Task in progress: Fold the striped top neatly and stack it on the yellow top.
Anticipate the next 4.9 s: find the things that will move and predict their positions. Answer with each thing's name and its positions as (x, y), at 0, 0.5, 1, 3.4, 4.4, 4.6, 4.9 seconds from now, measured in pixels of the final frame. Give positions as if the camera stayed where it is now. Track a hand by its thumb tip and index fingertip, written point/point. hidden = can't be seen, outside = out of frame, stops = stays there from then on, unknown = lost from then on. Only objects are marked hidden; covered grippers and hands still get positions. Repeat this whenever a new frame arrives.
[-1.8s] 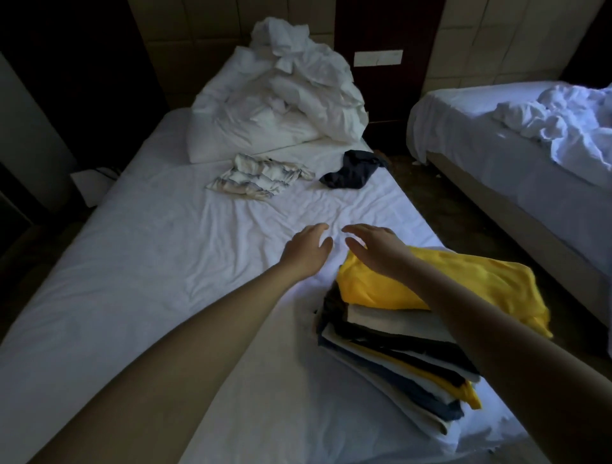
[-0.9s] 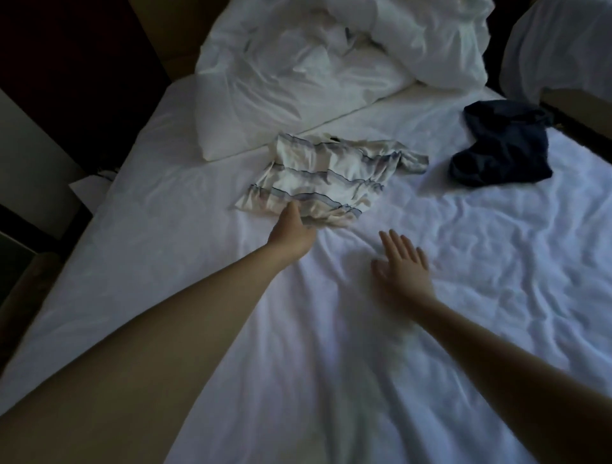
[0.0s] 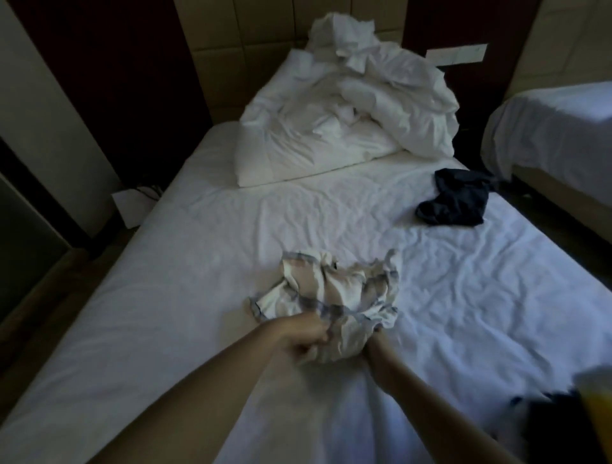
cream striped top: (333, 301) outside outside hidden hidden outside outside
left hand: (320, 339)/(321, 343) outside outside unknown
right hand: (352, 339)/(348, 325) outside unknown

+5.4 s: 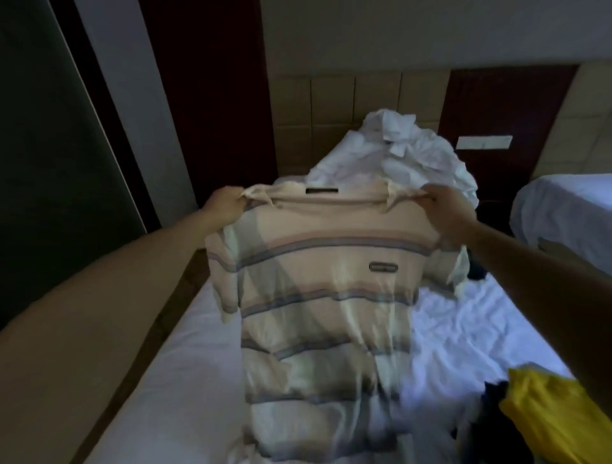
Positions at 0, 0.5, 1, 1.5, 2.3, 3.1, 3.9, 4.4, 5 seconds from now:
cream striped top: (330, 316) (328, 257) outside outside (317, 407) (323, 412) (301, 375) (316, 360) (312, 352)
left hand: (253, 196)/(250, 207) (214, 201)/(210, 211) outside outside (298, 358)/(289, 347) (314, 383)/(304, 373) (270, 307)/(265, 320) (243, 321)/(258, 296) (231, 330)/(232, 329)
right hand: (414, 192)/(415, 195) (435, 193)/(437, 193) unknown

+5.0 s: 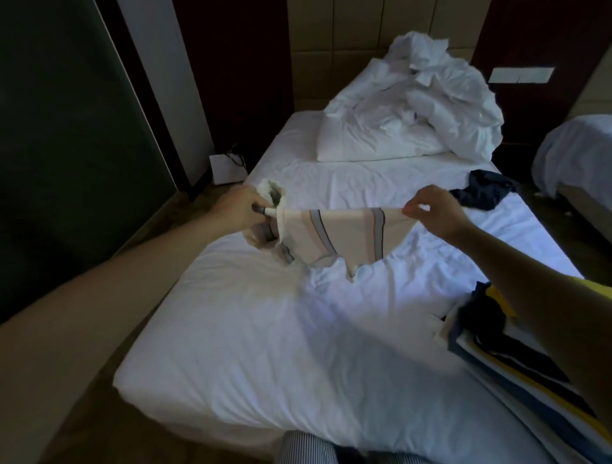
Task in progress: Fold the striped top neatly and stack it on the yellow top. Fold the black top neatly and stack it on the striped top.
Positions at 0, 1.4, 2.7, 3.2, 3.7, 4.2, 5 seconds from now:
cream striped top: (335, 234) (320, 345) (430, 260) outside (568, 314) stops
left hand: (266, 217)/(266, 218) (305, 326)/(301, 307) (382, 251)/(385, 244) (572, 275)/(556, 270) outside/(609, 258) (600, 315)/(589, 297) (473, 197)/(467, 191)
right hand: (406, 210)/(405, 215) (340, 330)/(346, 315) (515, 263)/(506, 270) outside outside outside (515, 198)/(518, 192)

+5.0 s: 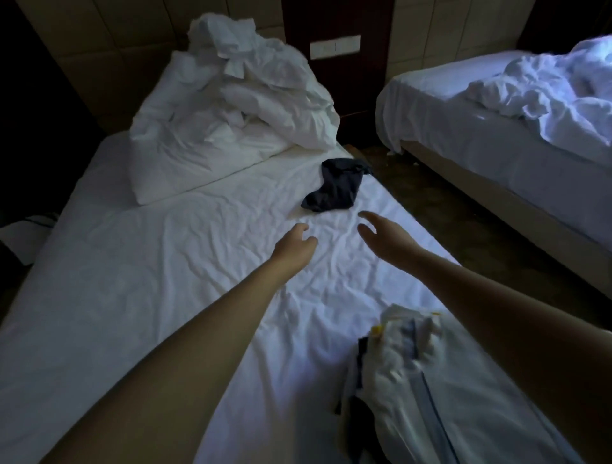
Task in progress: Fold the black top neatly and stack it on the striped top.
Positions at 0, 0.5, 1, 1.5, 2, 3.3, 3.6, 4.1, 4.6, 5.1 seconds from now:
black printed top: (337, 185) (337, 185) (338, 187) (335, 219) (284, 281) outside (152, 428) (73, 329) outside outside
left hand: (313, 234)/(307, 222) (303, 219)/(300, 217) (315, 212)/(314, 209) (312, 277)/(319, 281) (226, 371)/(233, 379) outside outside outside outside outside
right hand: (358, 223)/(359, 209) (334, 225)/(343, 212) (324, 243)/(337, 231) (323, 280)/(324, 251) (255, 321)/(263, 324) (238, 405)/(215, 433) (220, 302)/(210, 276) (101, 91)/(76, 95) outside outside/(284, 463)

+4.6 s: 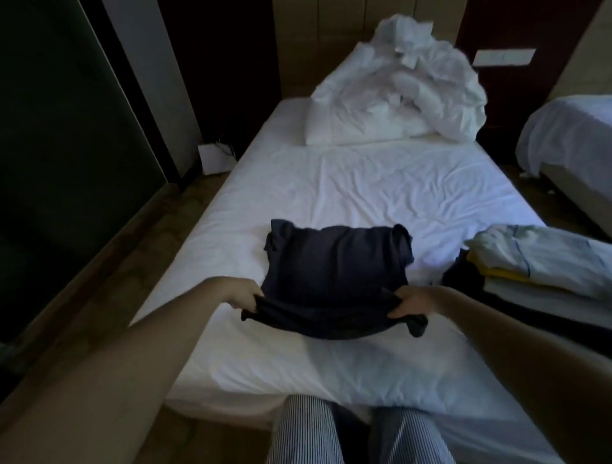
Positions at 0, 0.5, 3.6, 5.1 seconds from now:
black printed top: (337, 277) (335, 299) (321, 307) (368, 302)
left hand: (253, 311)/(254, 317) (286, 304)/(281, 308) (237, 353)/(237, 349) (319, 339)/(330, 324)
right hand: (389, 318)/(392, 317) (388, 287)/(390, 291) (410, 361)/(407, 363) (411, 355)/(410, 354)

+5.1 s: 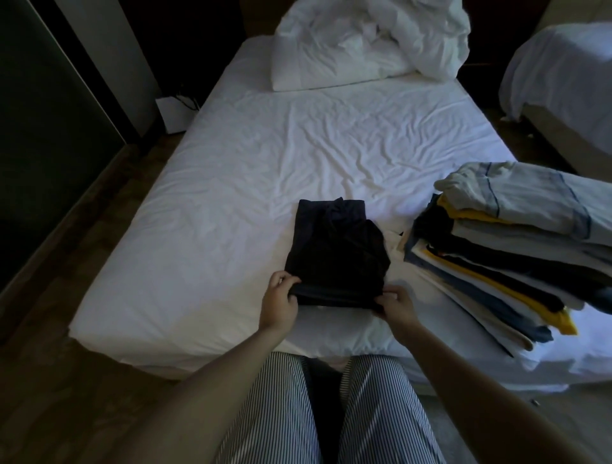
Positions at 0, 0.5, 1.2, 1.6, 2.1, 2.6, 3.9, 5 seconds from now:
black printed top: (335, 254) (337, 272) (338, 272) (335, 272) (333, 272) stops
left hand: (284, 295)/(296, 278) (310, 304)/(304, 303) (334, 230)/(341, 230) (303, 221)/(316, 220) (301, 219)/(316, 220) (303, 224)/(317, 221) (293, 225)/(308, 223) (307, 287)/(285, 277)
right hand: (379, 303)/(378, 303) (370, 315)/(379, 309) (381, 250)/(375, 250) (335, 242)/(339, 235) (377, 255)/(386, 244) (394, 242)/(390, 252) (328, 246)/(330, 246) (336, 301)/(373, 273)

